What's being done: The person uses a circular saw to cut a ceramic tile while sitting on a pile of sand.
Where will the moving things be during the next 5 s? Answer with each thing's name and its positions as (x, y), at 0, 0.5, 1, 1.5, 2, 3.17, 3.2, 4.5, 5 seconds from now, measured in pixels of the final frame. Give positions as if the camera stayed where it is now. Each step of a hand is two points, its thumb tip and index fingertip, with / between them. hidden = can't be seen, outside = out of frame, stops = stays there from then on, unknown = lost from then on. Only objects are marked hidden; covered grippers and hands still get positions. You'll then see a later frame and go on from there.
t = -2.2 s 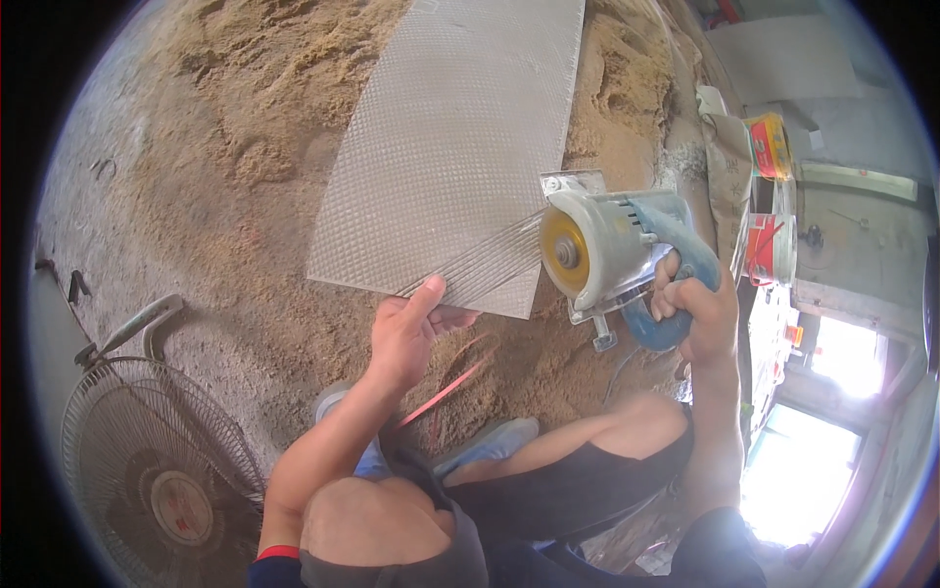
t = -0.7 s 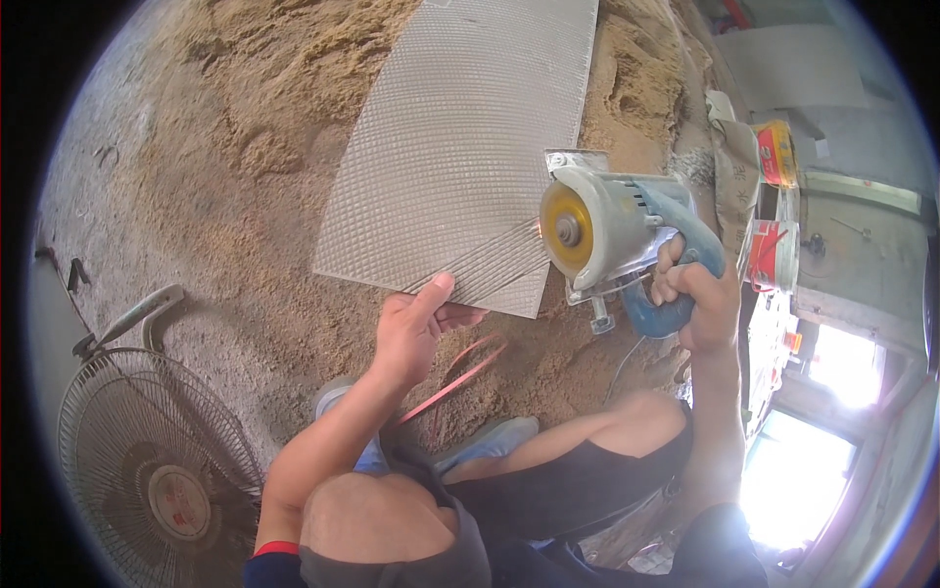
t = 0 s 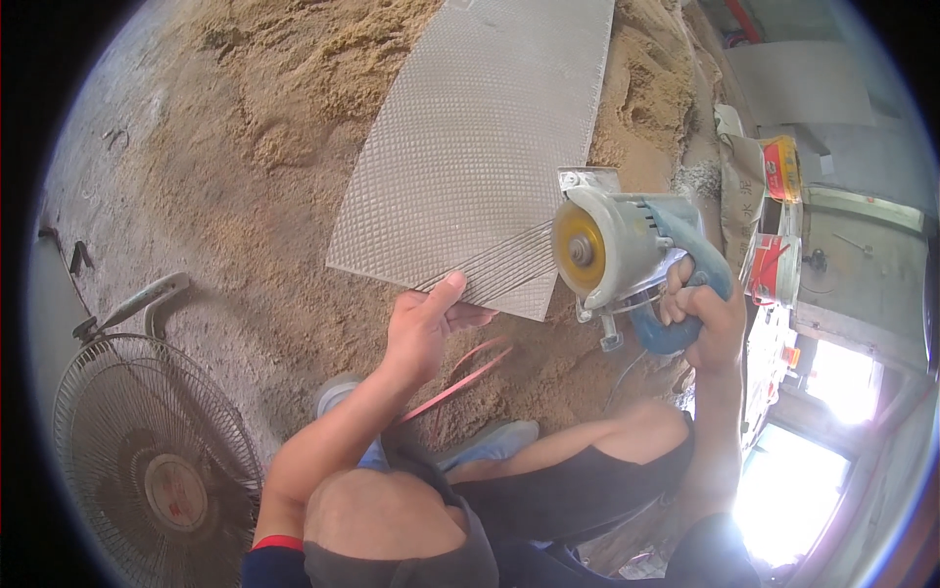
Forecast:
circular saw with blue handle and yellow blade: (633, 251) (627, 241) (631, 249) (624, 238) (629, 248) (619, 233) (619, 233) (618, 231) (618, 251)
right hand: (686, 298)/(681, 273) (682, 288)/(678, 263) (688, 294)/(681, 271) (682, 285)/(676, 263) (687, 295)/(679, 272) (680, 282)/(675, 258) (679, 281)/(675, 258) (679, 277)/(673, 254) (681, 295)/(676, 273)

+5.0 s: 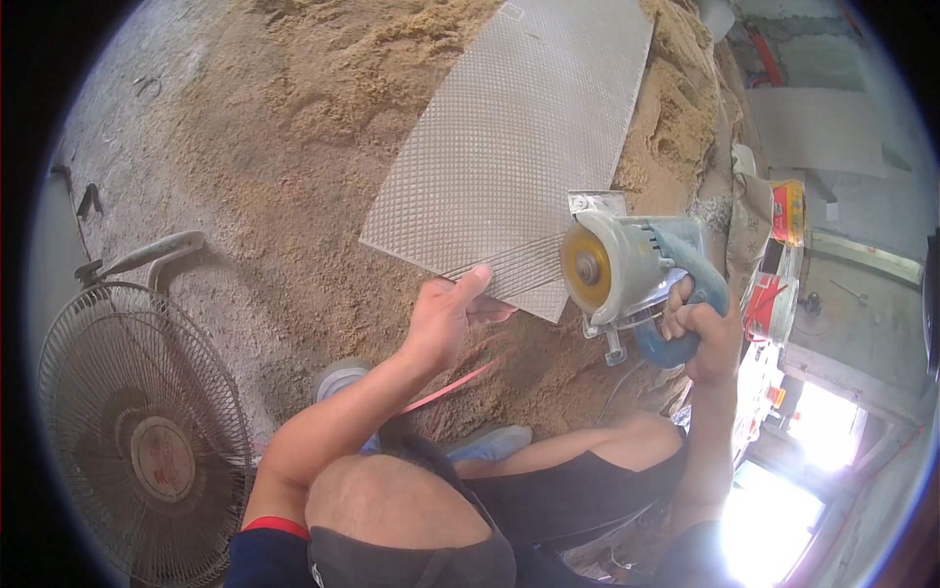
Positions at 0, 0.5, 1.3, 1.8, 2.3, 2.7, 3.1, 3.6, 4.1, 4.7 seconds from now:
circular saw with blue handle and yellow blade: (634, 268) (632, 252) (631, 267) (629, 248) (627, 267) (625, 248) (623, 255) (629, 254) (618, 248) (626, 256)
right hand: (687, 314)/(685, 294) (685, 301)/(681, 281) (686, 313)/(682, 293) (683, 295)/(679, 276) (685, 314)/(679, 292) (681, 298)/(676, 274) (678, 301)/(674, 281) (685, 303)/(680, 278) (676, 295)/(671, 273) (684, 306)/(678, 282)

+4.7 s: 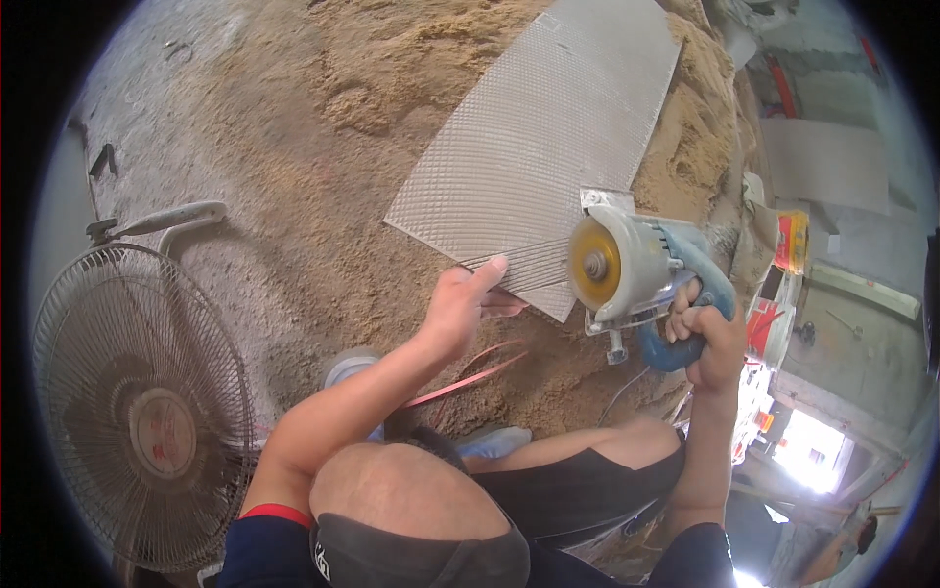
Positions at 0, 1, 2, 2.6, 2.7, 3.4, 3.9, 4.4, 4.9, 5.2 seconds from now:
circular saw with blue handle and yellow blade: (642, 266) (630, 273) (636, 267) (691, 298) (686, 302) (756, 371) (732, 394) (716, 384) (720, 378) (718, 386)
grey rectangular ceramic tile: (551, 146) (547, 148) (576, 109) (553, 84) (539, 82) (627, 155) (593, 144) (585, 129) (624, 148) (657, 202)
left hand: (501, 261)/(516, 274) (498, 260)/(514, 275) (505, 256)/(520, 278) (425, 196)/(436, 196) (423, 195)/(430, 190) (604, 299)/(602, 290) (497, 184)/(509, 190) (521, 177)/(501, 149) (518, 165)/(513, 135) (573, 204)/(560, 168)
right hand: (692, 316)/(688, 294) (683, 318)/(680, 298) (678, 305)/(677, 288) (717, 328)/(716, 320) (716, 331)/(711, 321) (769, 418)/(768, 409) (737, 416)/(738, 409) (724, 400)/(719, 399) (736, 410)/(735, 405) (741, 424)/(741, 411)

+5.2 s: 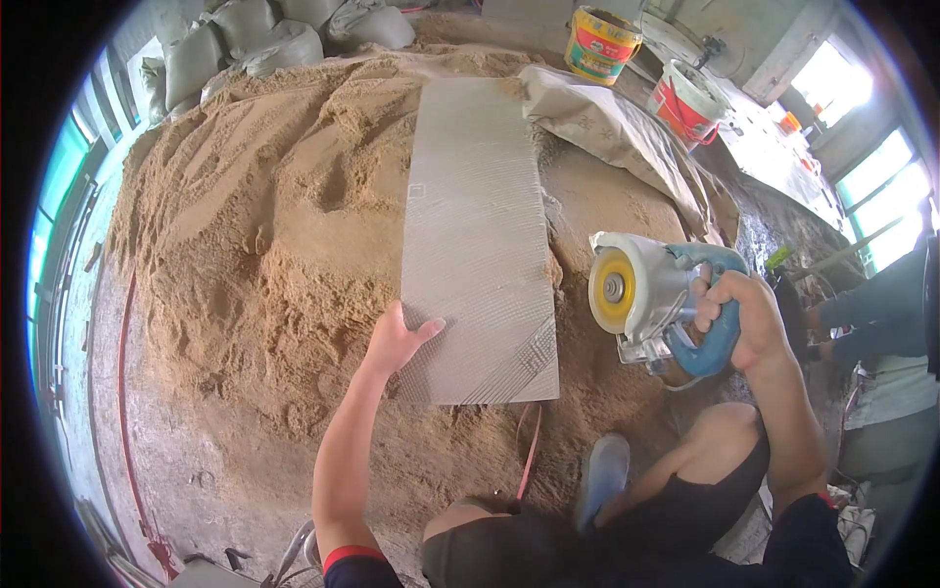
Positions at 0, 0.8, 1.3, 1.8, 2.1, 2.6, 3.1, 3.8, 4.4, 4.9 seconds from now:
circular saw with blue handle and yellow blade: (656, 297) (657, 294) (615, 305) (587, 317) (583, 315) (581, 317) (586, 319) (586, 311) (579, 315) (581, 319)
grey rectangular ceramic tile: (477, 228) (511, 233) (504, 245) (500, 261) stops
left hand: (438, 323)/(412, 308) (462, 335)/(431, 340) (435, 336)/(405, 342) (469, 356)/(475, 357) stops
right hand: (717, 289)/(706, 276) (731, 258)/(706, 270) (673, 321)/(659, 305) (636, 332)/(626, 318) (633, 330)/(618, 311) (634, 328)/(619, 315) (636, 327)/(624, 316) (643, 321)/(629, 308) (633, 322)/(621, 311) (634, 324)/(623, 310)

